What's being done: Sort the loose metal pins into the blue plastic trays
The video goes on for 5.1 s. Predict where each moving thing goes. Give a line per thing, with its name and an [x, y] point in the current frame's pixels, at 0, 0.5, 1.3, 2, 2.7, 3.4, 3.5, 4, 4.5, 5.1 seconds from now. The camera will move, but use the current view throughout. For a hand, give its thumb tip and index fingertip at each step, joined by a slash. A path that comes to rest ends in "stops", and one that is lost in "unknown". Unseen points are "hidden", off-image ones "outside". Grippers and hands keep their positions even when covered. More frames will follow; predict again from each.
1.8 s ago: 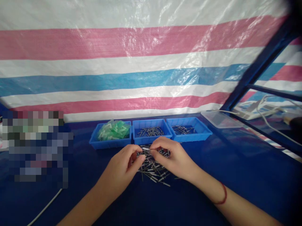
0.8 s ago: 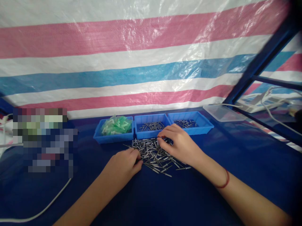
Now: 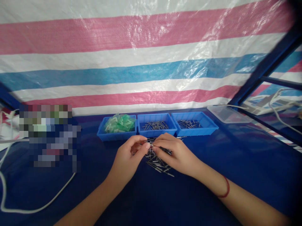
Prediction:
thin silver metal pin: [151, 144] [151, 144] [191, 113] hidden hidden hidden hidden hidden hidden hidden
thin silver metal pin: hidden hidden hidden [149, 145] [154, 150] [152, 145] [152, 145] [190, 113] hidden hidden
left hand: [148, 144]/[147, 141] [148, 146]/[149, 144] [148, 154]/[150, 149] [147, 148]/[150, 149] [155, 154]/[154, 155] [149, 147]/[149, 148] [149, 147]/[148, 147] [156, 170]/[157, 163] [154, 165]/[153, 163] [152, 153]/[151, 154]
right hand: [155, 149]/[152, 154] [154, 148]/[151, 150] [193, 116]/[191, 117] [160, 144]/[158, 141] [156, 146]/[157, 150] [156, 147]/[155, 149] [156, 147]/[154, 150] [193, 116]/[193, 117] [170, 130]/[168, 128] [155, 152]/[153, 152]

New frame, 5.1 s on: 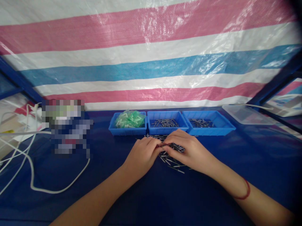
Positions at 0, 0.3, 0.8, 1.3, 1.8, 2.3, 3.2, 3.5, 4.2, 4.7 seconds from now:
thin silver metal pin: [162, 144] [164, 144] [163, 144] [162, 142] [168, 134] hidden hidden hidden hidden hidden
left hand: [162, 149]/[161, 150] [162, 147]/[163, 146] [161, 144]/[160, 143] [161, 144]/[161, 143] [164, 148]/[163, 145] [165, 160]/[166, 157] [162, 159]/[158, 156] [160, 156]/[158, 156] [162, 147]/[163, 149] [166, 149]/[162, 149]
right hand: [166, 148]/[164, 148] [166, 146]/[164, 148] [164, 149]/[163, 153] [164, 147]/[162, 149] [177, 132]/[175, 134] [200, 118]/[202, 113] [177, 137]/[175, 134] [175, 139]/[173, 137] [167, 149]/[165, 151] [166, 148]/[163, 152]

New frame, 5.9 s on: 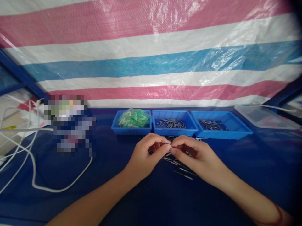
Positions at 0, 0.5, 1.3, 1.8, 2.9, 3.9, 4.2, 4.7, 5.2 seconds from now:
thin silver metal pin: [170, 145] [205, 118] hidden hidden hidden hidden hidden hidden hidden
thin silver metal pin: hidden hidden hidden [169, 150] [172, 146] [207, 113] hidden hidden hidden
left hand: [168, 147]/[169, 146] [169, 158]/[168, 149] [167, 156]/[163, 154] [169, 151]/[168, 152] [171, 152]/[171, 153] [170, 158]/[170, 151] [171, 159]/[168, 157] [166, 149]/[166, 149] [171, 152]/[169, 151]
right hand: [172, 150]/[171, 151] [212, 120]/[212, 122] [178, 149]/[176, 147] [171, 155]/[169, 156] [175, 149]/[173, 150] [214, 117]/[213, 118] [201, 122]/[199, 120] [172, 150]/[170, 151] [173, 147]/[172, 149]

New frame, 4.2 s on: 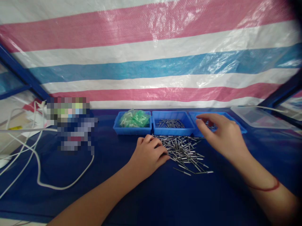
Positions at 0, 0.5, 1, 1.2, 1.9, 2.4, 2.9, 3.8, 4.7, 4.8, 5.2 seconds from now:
thin silver metal pin: hidden [168, 145] [169, 145] [170, 144] [178, 127] hidden hidden hidden hidden hidden hidden
left hand: [170, 157]/[167, 155] [165, 147]/[165, 148] [170, 150]/[168, 149] [169, 148]/[167, 148] [169, 149]/[168, 143] [169, 157]/[169, 155] [169, 159]/[167, 154] [170, 154]/[166, 152] [172, 152]/[169, 151] [170, 149]/[168, 150] [165, 142]/[164, 143]
right hand: [198, 122]/[196, 120] [171, 148]/[169, 149] [172, 144]/[171, 147] [173, 144]/[171, 146] [186, 131]/[182, 131] [210, 121]/[213, 119] [178, 141]/[175, 139] [173, 150]/[172, 153] [170, 146]/[169, 148] [171, 144]/[169, 145] [174, 142]/[170, 143]

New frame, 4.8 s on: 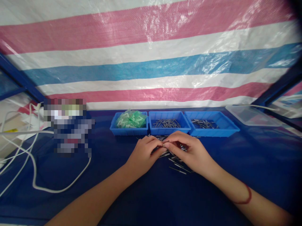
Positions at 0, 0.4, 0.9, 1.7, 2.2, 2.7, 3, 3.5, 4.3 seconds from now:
thin silver metal pin: hidden [150, 161] [150, 161] [161, 150] [164, 147] [165, 141] [173, 130] hidden hidden
left hand: [166, 149]/[164, 149] [161, 142]/[160, 143] [154, 165]/[141, 165] [158, 153]/[154, 156] [166, 150]/[163, 154] [161, 144]/[161, 144] [163, 147]/[162, 143] [162, 152]/[163, 149] [163, 146]/[164, 145]
right hand: [167, 144]/[164, 145] [169, 142]/[166, 143] [202, 120]/[204, 118] [163, 150]/[161, 147] [165, 147]/[165, 147] [167, 143]/[165, 143] [180, 132]/[177, 133] [204, 120]/[209, 114] [168, 146]/[167, 147]

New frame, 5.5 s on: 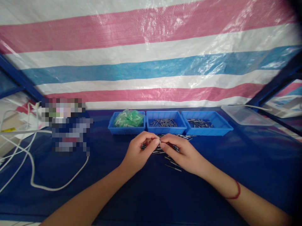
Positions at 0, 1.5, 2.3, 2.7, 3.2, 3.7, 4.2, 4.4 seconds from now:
thin silver metal pin: hidden hidden [162, 141] [161, 142] [161, 140] [207, 113] hidden hidden
left hand: [157, 141]/[158, 141] [160, 149]/[160, 150] [159, 144]/[161, 145] [158, 142]/[159, 142] [158, 142]/[160, 142] [160, 152]/[161, 146] [159, 147]/[160, 147] [158, 144]/[160, 143]
right hand: [162, 145]/[161, 151] [182, 128]/[181, 127] [166, 142]/[165, 144] [164, 145]/[161, 147] [163, 143]/[163, 144] [211, 116]/[210, 118] [188, 125]/[188, 125] [166, 147]/[163, 143]

